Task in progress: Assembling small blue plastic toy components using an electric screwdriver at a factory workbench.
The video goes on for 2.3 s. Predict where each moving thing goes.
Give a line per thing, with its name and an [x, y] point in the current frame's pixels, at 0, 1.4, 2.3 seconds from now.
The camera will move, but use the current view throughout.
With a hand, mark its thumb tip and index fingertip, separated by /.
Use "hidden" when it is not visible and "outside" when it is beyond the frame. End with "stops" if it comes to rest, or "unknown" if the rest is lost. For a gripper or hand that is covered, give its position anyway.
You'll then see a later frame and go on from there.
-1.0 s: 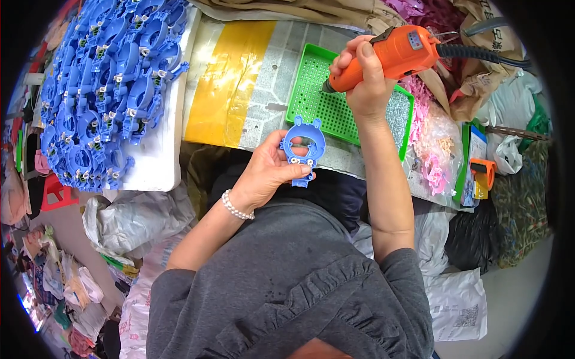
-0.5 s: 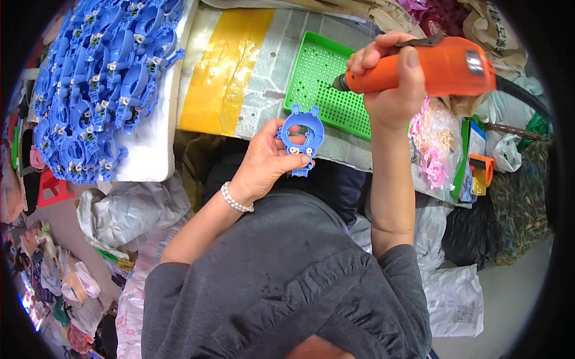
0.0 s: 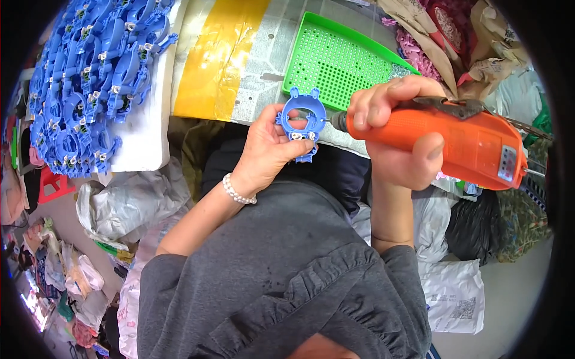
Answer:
orange electric screwdriver: [436, 139] [412, 158] [395, 24]
blue plastic toy shell: [303, 123] [303, 121] [322, 131]
left hand: [310, 142]/[298, 114] [314, 141]/[296, 114] [319, 151]/[315, 115]
right hand: [452, 148]/[396, 85] [364, 150]/[353, 112] [365, 10]/[352, 8]

